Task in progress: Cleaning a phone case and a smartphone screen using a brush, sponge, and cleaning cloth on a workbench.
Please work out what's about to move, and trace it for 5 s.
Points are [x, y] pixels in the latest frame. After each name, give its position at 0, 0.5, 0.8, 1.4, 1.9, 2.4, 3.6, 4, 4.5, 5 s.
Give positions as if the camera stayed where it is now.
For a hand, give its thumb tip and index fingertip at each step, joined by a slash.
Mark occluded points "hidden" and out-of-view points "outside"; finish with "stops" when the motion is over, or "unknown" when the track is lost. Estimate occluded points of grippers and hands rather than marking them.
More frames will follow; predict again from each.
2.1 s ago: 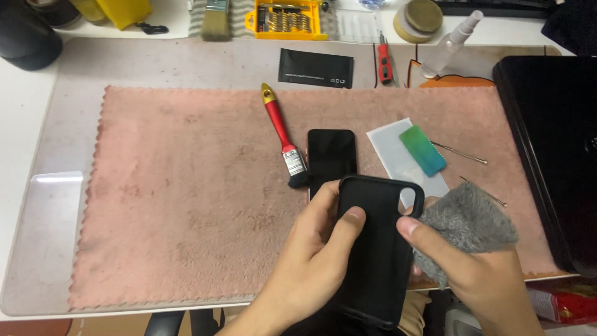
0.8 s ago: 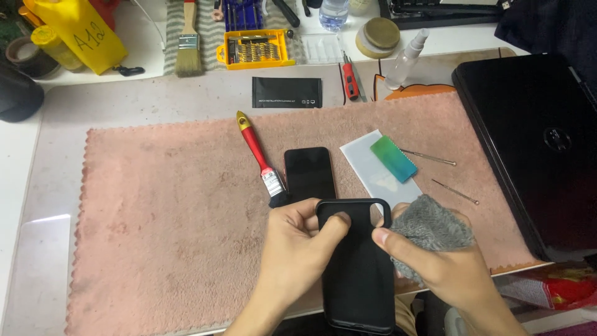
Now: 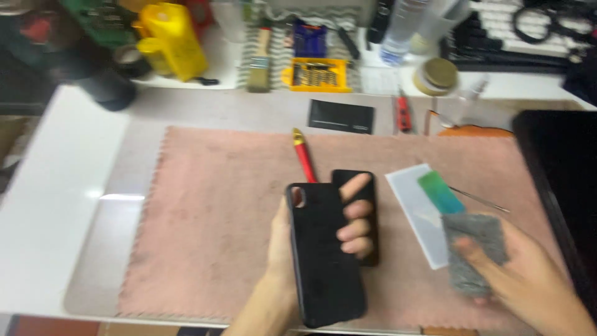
black phone case: [325, 254] [309, 262] [272, 246] [258, 243] [258, 243] [260, 221] [262, 217] [262, 217] [265, 221] [253, 244]
gray fluffy cloth: [474, 252] [453, 241] [427, 222] [266, 195] [332, 217] [406, 243] [406, 243] [406, 243] [406, 243] [327, 219]
small clear spray bottle: [464, 103] [464, 103] [464, 103] [464, 103] [464, 103] [464, 103] [321, 216] [375, 136] [358, 137] [358, 137]
left hand: [296, 188]/[363, 178] [266, 176]/[353, 166] [238, 169]/[280, 140] [266, 312]/[240, 189] [270, 309]/[239, 188] [272, 280]/[223, 170] [136, 210]/[169, 163] [267, 283]/[231, 178] [265, 288]/[232, 171] [245, 315]/[218, 185]
right hand: [460, 239]/[455, 222] [439, 239]/[433, 210] [412, 222]/[419, 196] [298, 209]/[260, 186] [318, 330]/[287, 306] [455, 169]/[468, 153] [299, 228]/[287, 219] [359, 115]/[357, 105] [390, 232]/[399, 205] [324, 227]/[309, 206]

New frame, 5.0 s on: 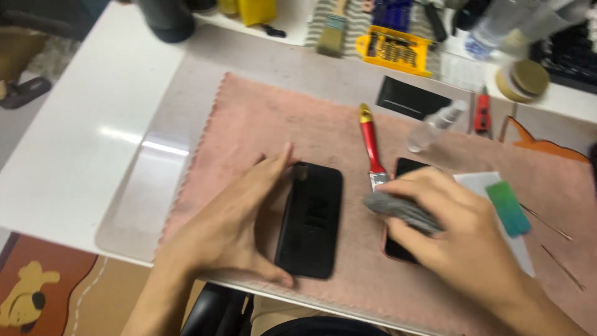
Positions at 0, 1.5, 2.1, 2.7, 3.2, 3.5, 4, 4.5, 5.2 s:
black phone case: [310, 220] [294, 213] [296, 213] [295, 208] [298, 212] [296, 201] [295, 191] stops
gray fluffy cloth: [404, 212] [295, 203] [293, 175] [290, 152] [323, 172] [344, 165] [318, 163] [293, 160] [368, 197]
left hand: [288, 292]/[284, 149] [273, 297]/[273, 152] [283, 290]/[275, 148] [281, 286]/[290, 158] [281, 286]/[293, 171] [285, 280]/[287, 161] [293, 269]/[268, 132] stops
right hand: [391, 219]/[382, 192] [300, 226]/[272, 217] [299, 205]/[277, 197] [329, 169]/[295, 159] [358, 196]/[322, 181] [363, 170]/[345, 152] [293, 179]/[279, 162] [307, 174]/[296, 156] [359, 217]/[356, 170]

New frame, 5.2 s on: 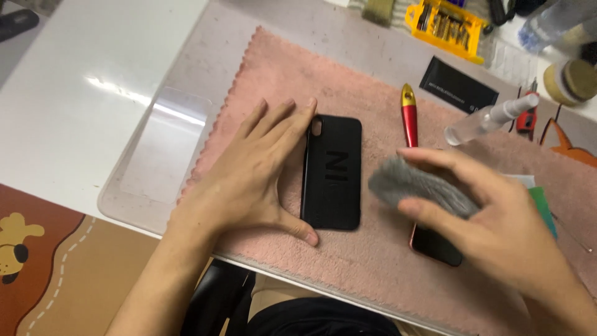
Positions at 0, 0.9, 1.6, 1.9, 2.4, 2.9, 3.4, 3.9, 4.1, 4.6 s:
black phone case: [331, 173] [335, 177] [346, 178] [379, 188] [359, 176] [318, 197] [304, 191] stops
gray fluffy cloth: [420, 189] [336, 242] [441, 257] [528, 265] [520, 255] [440, 159] [337, 169] [327, 199] [340, 155] [336, 193]
left hand: [316, 254]/[313, 102] [307, 260]/[319, 104] [338, 261]/[356, 105] [371, 263]/[384, 93] [268, 151]/[419, 136] [318, 284]/[331, 116] [290, 269]/[275, 119] [291, 270]/[274, 119] [292, 269]/[274, 119] [294, 266]/[274, 119]
right hand: [403, 208]/[404, 157] [370, 272]/[322, 250] [458, 261]/[426, 228] [538, 262]/[518, 210] [543, 227]/[505, 216] [402, 180]/[410, 164] [329, 170]/[307, 161] [314, 199]/[297, 194] [339, 150]/[311, 149] [328, 185]/[304, 180]

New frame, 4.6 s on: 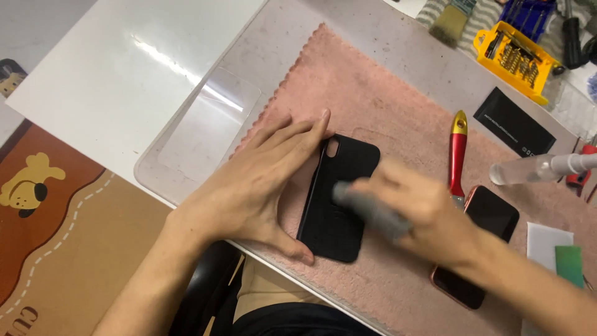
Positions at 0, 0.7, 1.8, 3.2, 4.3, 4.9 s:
black phone case: [339, 198] [335, 185] [333, 202] [347, 201] stops
gray fluffy cloth: [371, 210] [331, 259] [347, 206] [391, 256] [380, 184] [383, 157]
left hand: [312, 273]/[325, 122] [309, 279]/[323, 116] [313, 263]/[332, 124] [314, 268]/[346, 137] [307, 271]/[341, 127] [307, 276]/[340, 126]
right hand: [364, 200]/[340, 190] [318, 239]/[303, 227] [328, 187]/[316, 178] [377, 238]/[352, 229] [369, 185]/[363, 164] [376, 153]/[362, 132]

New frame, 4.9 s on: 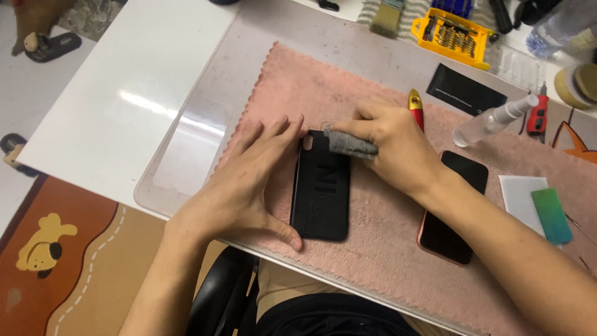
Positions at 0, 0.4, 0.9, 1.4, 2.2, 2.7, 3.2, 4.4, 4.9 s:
black phone case: [321, 185] [317, 178] [315, 181] [317, 181] [320, 181] [324, 187] [376, 209] [367, 167] [302, 70]
gray fluffy cloth: [351, 144] [315, 145] [317, 217] [349, 221] [339, 171] [402, 267] [433, 236] outside [590, 263]
left hand: [300, 260]/[300, 122] [302, 259]/[287, 112] [295, 253]/[315, 139] [302, 258]/[307, 122] [312, 254]/[291, 102] [335, 258]/[319, 107] [373, 295]/[362, 114] [359, 234]/[381, 100] [250, 47]/[311, 31]
right hand: [344, 143]/[327, 126] [304, 138]/[292, 130] [313, 218]/[293, 195] [342, 211]/[321, 205] [352, 170]/[323, 152] [380, 292]/[365, 241] [467, 218]/[394, 193] outside unknown

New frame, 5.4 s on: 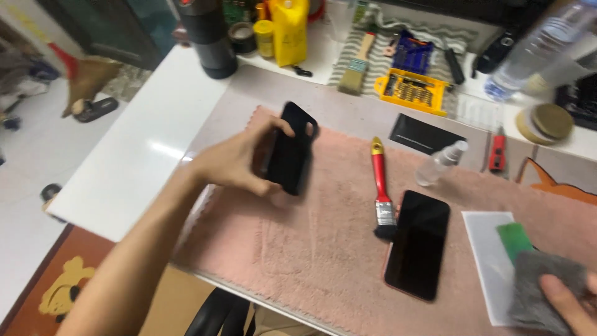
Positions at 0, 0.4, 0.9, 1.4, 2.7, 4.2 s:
gray fluffy cloth: [546, 294] outside [553, 175] [568, 181] stops
red-handled brush: [381, 189] [381, 189] [381, 189] [392, 167] [339, 175] [336, 158]
green-blue cleaning cloth: [514, 240] [514, 240] [514, 240] [514, 240] [527, 255] [420, 208]
left hand: [275, 192]/[291, 136] [271, 174]/[287, 116] [405, 242]/[424, 236] [426, 247]/[423, 227] [349, 178]/[357, 145] [376, 300]/[410, 193]
right hand: [543, 284]/[547, 269] outside [553, 180]/[548, 157] [574, 219]/[570, 214] [518, 257]/[517, 256] [410, 230]/[399, 203]

